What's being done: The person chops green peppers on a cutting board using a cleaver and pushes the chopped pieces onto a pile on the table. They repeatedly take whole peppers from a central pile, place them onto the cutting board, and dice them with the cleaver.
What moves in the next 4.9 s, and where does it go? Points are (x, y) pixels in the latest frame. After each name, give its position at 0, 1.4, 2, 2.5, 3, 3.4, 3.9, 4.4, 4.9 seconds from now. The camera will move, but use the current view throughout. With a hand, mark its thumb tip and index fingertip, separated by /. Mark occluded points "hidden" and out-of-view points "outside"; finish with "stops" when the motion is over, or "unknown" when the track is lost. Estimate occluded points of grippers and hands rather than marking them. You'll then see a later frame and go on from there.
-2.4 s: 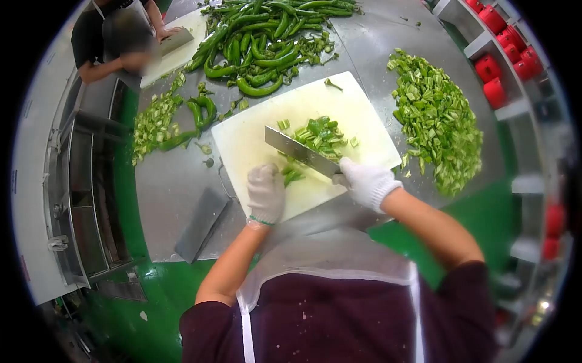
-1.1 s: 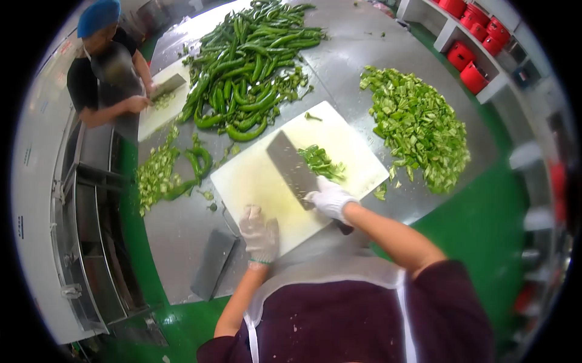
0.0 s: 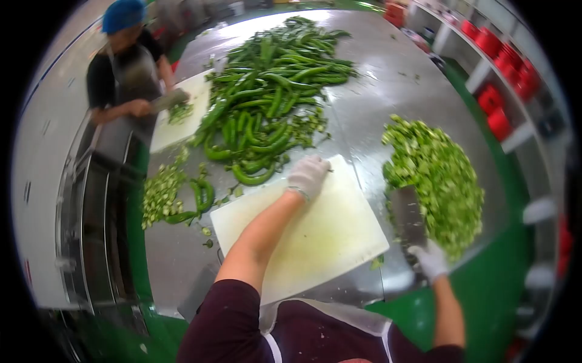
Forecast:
steel cleaver: (409, 220) (361, 194) (359, 200) (360, 204) (359, 201) (360, 200) (360, 202) (337, 212) (330, 221)
bunch of green peppers: hidden (211, 127) (258, 208) (288, 243) (291, 226) (290, 227) (291, 226) (293, 230) (294, 230)
left hand: (321, 171)/(323, 167) (226, 137)/(215, 128) (275, 218)/(255, 190) (274, 255)/(291, 246) (293, 240)/(284, 222) (322, 241)/(336, 226) (302, 232)/(287, 207) (294, 234)/(273, 214) (297, 231)/(275, 211)
right hand: (413, 248)/(415, 245) (352, 225)/(359, 216) (350, 225)/(356, 219) (350, 226)/(359, 222) (350, 225)/(359, 221) (350, 224)/(357, 219) (351, 224)/(357, 222) (349, 247)/(356, 235) (347, 260)/(355, 253)

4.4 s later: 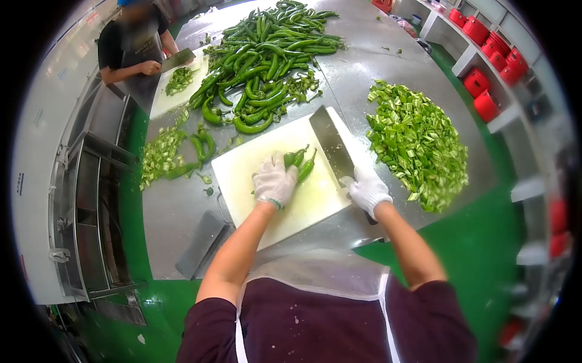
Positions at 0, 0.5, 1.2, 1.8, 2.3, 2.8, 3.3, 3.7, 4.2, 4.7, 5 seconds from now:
steel cleaver: (333, 147) (328, 154) (298, 152) (328, 113) (334, 180) (326, 166) (312, 198) (308, 198) (288, 190) (320, 165) (334, 162)
bunch of green peppers: (293, 168) (294, 168) (292, 164) (302, 180) (304, 180) (305, 178) (303, 183) (294, 186) (291, 182) (300, 177) (306, 181)
left hand: (293, 170)/(273, 155) (297, 168)/(275, 152) (302, 177)/(280, 159) (307, 193)/(293, 165) (306, 190)/(297, 164) (304, 186)/(297, 164) (304, 190)/(291, 163) (294, 198)/(275, 168) (294, 202)/(272, 167) (302, 199)/(286, 164) (305, 199)/(293, 162)
right hand: (346, 179)/(351, 170) (346, 189)/(352, 184) (334, 170)/(334, 167) (339, 142)/(345, 146) (335, 204)/(340, 209) (326, 192)/(332, 198) (315, 221)/(322, 219) (312, 221)/(320, 221) (292, 218)/(308, 216) (349, 192)/(351, 186) (363, 193)/(364, 186)

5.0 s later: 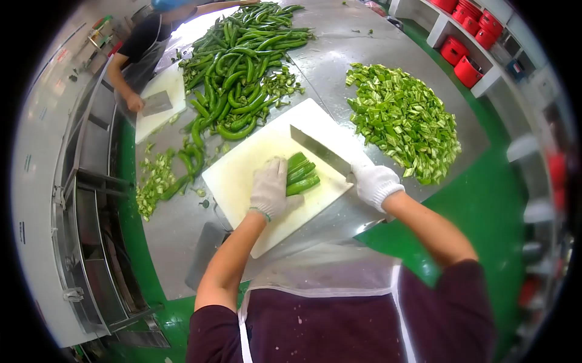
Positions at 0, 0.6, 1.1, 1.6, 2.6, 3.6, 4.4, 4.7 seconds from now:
steel cleaver: (321, 152) (299, 150) (291, 167) (300, 168) (297, 177) (280, 179) (279, 189) (283, 187)
left hand: (299, 193)/(281, 159) (299, 194)/(286, 165) (297, 193)/(284, 172) (293, 194)/(284, 175) (292, 200)/(287, 185) (284, 190)/(281, 188) (283, 197)/(279, 197) (265, 206)/(263, 207)
right hand: (355, 177)/(356, 170) (333, 167)/(332, 162) (330, 179)/(332, 178) (345, 183)/(340, 180) (337, 192)/(336, 188) (321, 190)/(320, 189) (317, 195)/(320, 194) (329, 201)/(327, 197)

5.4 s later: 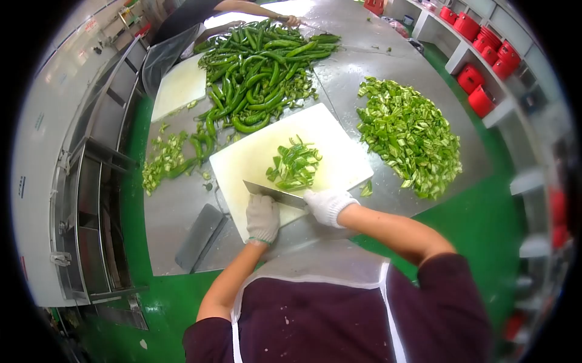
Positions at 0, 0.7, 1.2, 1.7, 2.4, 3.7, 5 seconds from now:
steel cleaver: (276, 195) (306, 141) (318, 175) (386, 161) (411, 187) (364, 89) (349, 119)
bunch of green peppers: (294, 167) (327, 143) (360, 158) hidden hidden hidden hidden
left hand: (273, 204)/(270, 203) (253, 199)/(248, 192) (255, 198)/(251, 191) (270, 191)/(265, 181) (302, 188)/(299, 172) (302, 185)/(298, 171) (262, 167)/(260, 160)
right hand: (316, 207)/(316, 204) (315, 165)/(319, 160) (338, 201)/(338, 190) (394, 185)/(397, 186) (416, 210)/(420, 211) (375, 104)/(376, 104) (357, 146)/(360, 146)

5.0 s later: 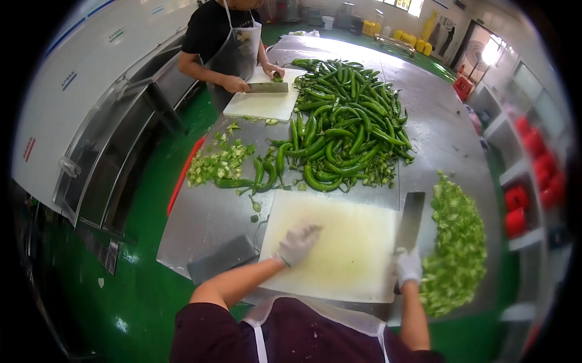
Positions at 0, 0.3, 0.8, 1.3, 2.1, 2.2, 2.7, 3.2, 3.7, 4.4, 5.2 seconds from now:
steel cleaver: (410, 223) (415, 226) (414, 228) (408, 223) (404, 218) (404, 217) (403, 217) (400, 216) (403, 224) (380, 267) (380, 291)
bunch of green peppers: hidden hidden (294, 128) (276, 119) (325, 228) (324, 228) (324, 227) (353, 231) (346, 251) (342, 252) (343, 257)
left hand: (317, 235)/(317, 227) (296, 133)/(289, 127) (301, 122)/(302, 118) (276, 113)/(279, 111) (312, 233)/(320, 227) (310, 233)/(317, 229) (318, 234)/(320, 219) (351, 243)/(352, 210) (346, 245)/(348, 229) (345, 258)/(345, 229) (343, 269)/(340, 235)
right hand: (404, 252)/(406, 252) (405, 252)/(407, 254) (403, 255)/(409, 257) (401, 252)/(408, 252) (402, 247)/(408, 246) (402, 248)/(407, 246) (404, 250)/(407, 245) (403, 250)/(406, 244) (404, 255)/(407, 251) (377, 301)/(384, 300) (380, 323)/(388, 322)

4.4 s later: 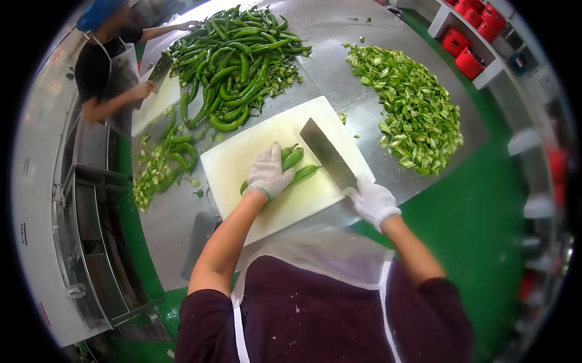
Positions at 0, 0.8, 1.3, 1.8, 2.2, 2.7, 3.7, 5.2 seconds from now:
steel cleaver: (328, 155) (347, 178) (320, 158) (299, 152) (302, 164) (290, 72) (353, 157) (318, 170)
bunch of green peppers: (286, 167) (289, 170) (290, 169) (293, 172) (286, 189) (289, 191) (321, 165) (310, 165)
left hand: (293, 170)/(274, 144) (298, 180)/(272, 153) (299, 181)/(275, 154) (301, 186)/(281, 159) (295, 203)/(274, 172) (297, 206)/(278, 175) (321, 174)/(313, 146) (306, 181)/(289, 152)
right hand: (350, 190)/(359, 185) (370, 210)/(380, 205) (346, 192)/(356, 187) (331, 176)/(334, 171) (335, 174)/(340, 164) (305, 101)/(313, 103) (350, 177)/(352, 183) (320, 203)/(331, 200)

